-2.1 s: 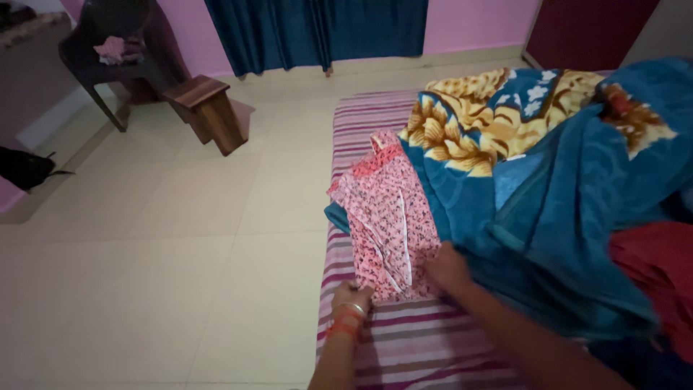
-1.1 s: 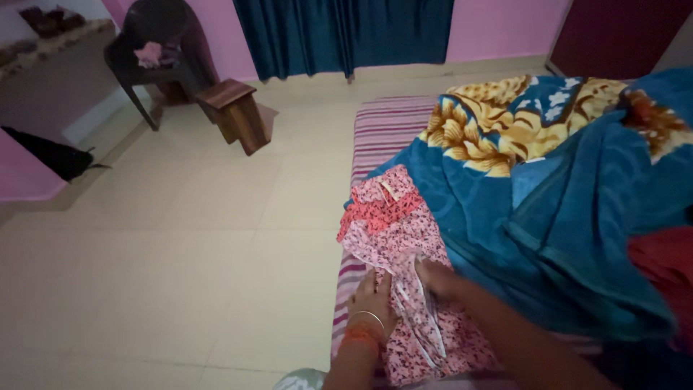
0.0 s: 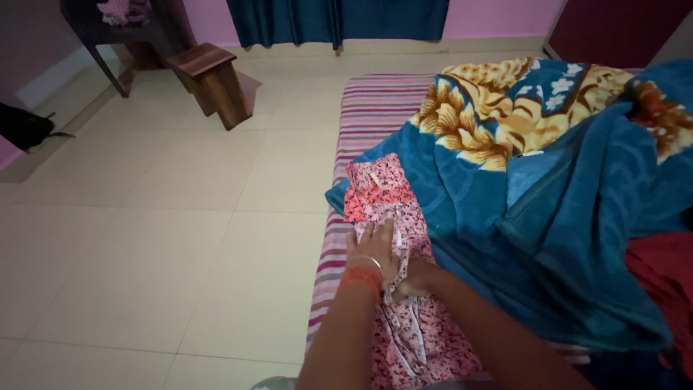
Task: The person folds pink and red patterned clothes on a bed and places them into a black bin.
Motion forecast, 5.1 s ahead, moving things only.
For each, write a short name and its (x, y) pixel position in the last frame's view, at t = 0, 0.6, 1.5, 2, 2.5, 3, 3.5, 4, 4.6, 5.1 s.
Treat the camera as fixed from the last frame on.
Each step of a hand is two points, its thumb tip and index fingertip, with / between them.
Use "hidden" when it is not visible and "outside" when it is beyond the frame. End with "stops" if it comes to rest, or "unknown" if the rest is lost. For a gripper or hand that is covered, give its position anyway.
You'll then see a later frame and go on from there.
pink floral garment with red band: (398, 260) (392, 260) (390, 253) (382, 242) (379, 238) (391, 259) (395, 270) (374, 266) (390, 269) (382, 265)
left hand: (401, 254)/(391, 220) (390, 324)/(374, 285) (377, 315)/(376, 306) (385, 291)/(373, 299) (384, 273)/(352, 252) (368, 275)/(364, 277) (352, 297)/(345, 287) (326, 320)/(301, 307) (348, 306)/(327, 270) (354, 299)/(346, 252)
right hand: (399, 301)/(399, 280) (402, 284)/(408, 269) (403, 366)/(379, 304) (406, 318)/(386, 314) (385, 220)/(376, 213) (407, 254)/(396, 236) (384, 263)/(392, 257) (400, 307)/(397, 262) (460, 239)/(460, 226) (421, 265)/(410, 241)

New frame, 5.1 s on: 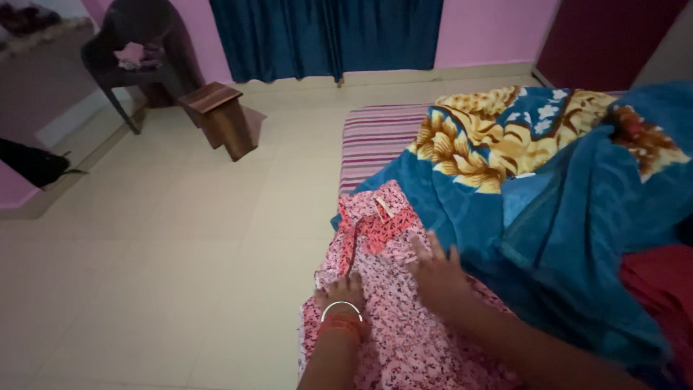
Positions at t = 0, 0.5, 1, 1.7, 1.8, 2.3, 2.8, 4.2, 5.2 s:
pink floral garment with red band: (390, 287) (403, 285) (410, 286) (410, 277) (407, 251) (400, 229) (403, 255) (397, 258) (378, 233)
left hand: (364, 322)/(355, 275) (358, 324)/(358, 309) (363, 326)/(352, 319) (356, 286)/(348, 275) (366, 243)/(355, 230) (352, 272)/(352, 259) (319, 276)/(315, 259) (342, 345)/(340, 335) (352, 294)/(348, 260)
right hand: (427, 286)/(415, 263) (424, 309)/(399, 267) (437, 301)/(443, 294) (428, 244)/(435, 232) (423, 210)/(429, 197) (455, 232)/(452, 226) (470, 223)/(460, 205) (455, 288)/(455, 279) (400, 285)/(376, 246)

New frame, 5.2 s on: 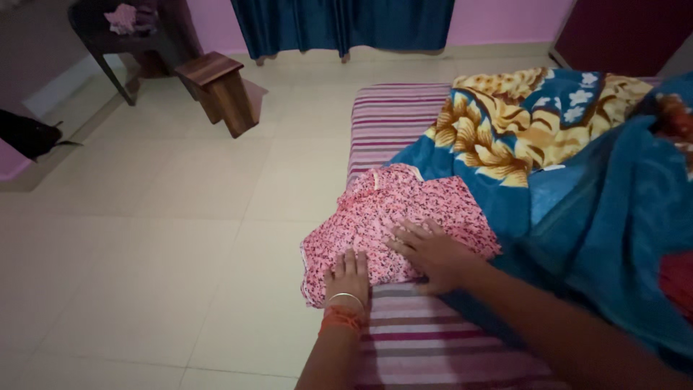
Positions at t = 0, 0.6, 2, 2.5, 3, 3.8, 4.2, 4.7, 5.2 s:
pink floral garment with red band: (392, 225) (404, 235) (430, 268) (425, 266) (438, 268) (455, 262) (452, 265) (433, 263) (403, 256)
left hand: (362, 288)/(358, 251) (375, 297)/(375, 270) (403, 299)/(390, 263) (361, 300)/(326, 298) (357, 295)/(340, 281) (432, 325)/(408, 292) (427, 320)/(403, 271) (409, 326)/(413, 293) (378, 291)/(373, 295)
right hand: (415, 282)/(391, 239) (448, 255)/(443, 251) (423, 287)/(423, 252) (422, 284)/(422, 249) (378, 309)/(381, 271) (437, 269)/(439, 266) (494, 270)/(520, 256) (468, 270)/(467, 251) (381, 284)/(369, 273)

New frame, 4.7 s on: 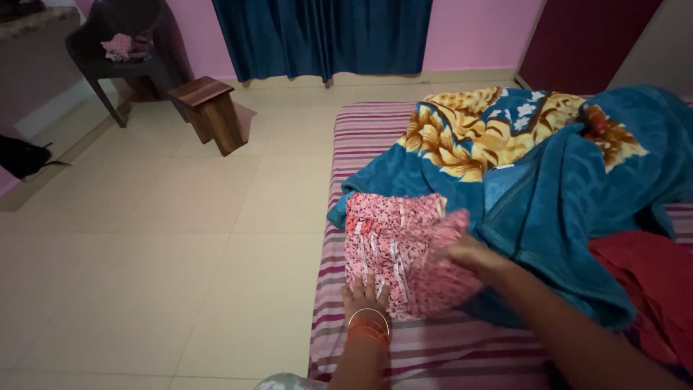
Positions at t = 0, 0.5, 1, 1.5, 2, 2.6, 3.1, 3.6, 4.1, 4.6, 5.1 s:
pink floral garment with red band: (403, 255) (376, 249) (381, 243) (383, 247) (377, 257) (226, 183) (84, 96) (3, 10) outside outside outside
left hand: (384, 312)/(386, 283) (353, 278)/(349, 284) (397, 270)/(386, 245) (397, 281)/(384, 247) (359, 275)/(326, 282) (218, 202)/(221, 201) (43, 121)/(59, 119) outside outside outside outside
right hand: (432, 258)/(432, 244) (358, 276)/(347, 268) (375, 327)/(386, 312) (375, 325)/(379, 308) (389, 285)/(394, 286) (253, 192)/(249, 186) (118, 111)/(116, 110) outside/(34, 1) outside outside outside

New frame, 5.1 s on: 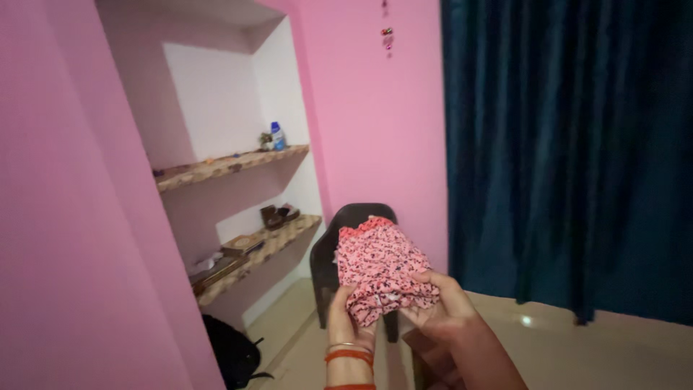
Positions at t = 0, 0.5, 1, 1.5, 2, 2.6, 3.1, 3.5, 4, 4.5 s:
pink floral garment with red band: (382, 268) (344, 217) (332, 194) (329, 182) (346, 177) (369, 227) (367, 235) (362, 228) (365, 235) (365, 235)
left hand: (351, 283)/(358, 273) (327, 232)/(334, 223) (316, 204)/(324, 204) (317, 192)/(323, 189) (333, 185)/(340, 183) (358, 234)/(359, 237) (360, 244)/(356, 241) (357, 233)/(352, 229) (340, 194)/(331, 188) (329, 172)/(319, 169)
right hand: (415, 274)/(406, 268) (370, 224)/(363, 221) (350, 200)/(348, 200) (344, 180)/(341, 182) (356, 178)/(353, 184) (372, 216)/(373, 221) (368, 243)/(367, 236) (362, 234)/(366, 228) (356, 200)/(371, 190) (339, 175)/(354, 165)

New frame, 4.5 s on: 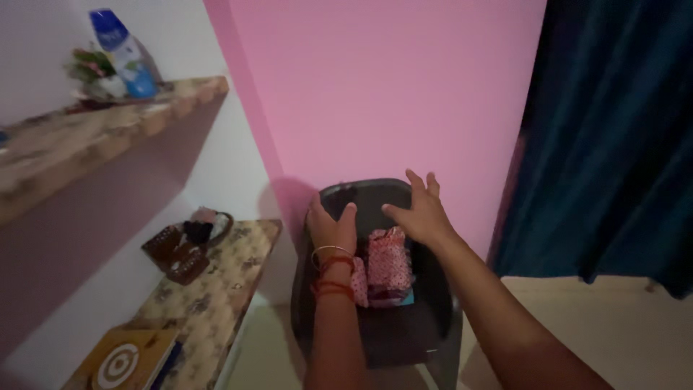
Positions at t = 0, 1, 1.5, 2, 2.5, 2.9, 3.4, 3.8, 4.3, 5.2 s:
left hand: (351, 204)/(313, 192) (519, 342)/(418, 309) outside unknown
right hand: (385, 210)/(413, 171) outside/(658, 279) outside unknown

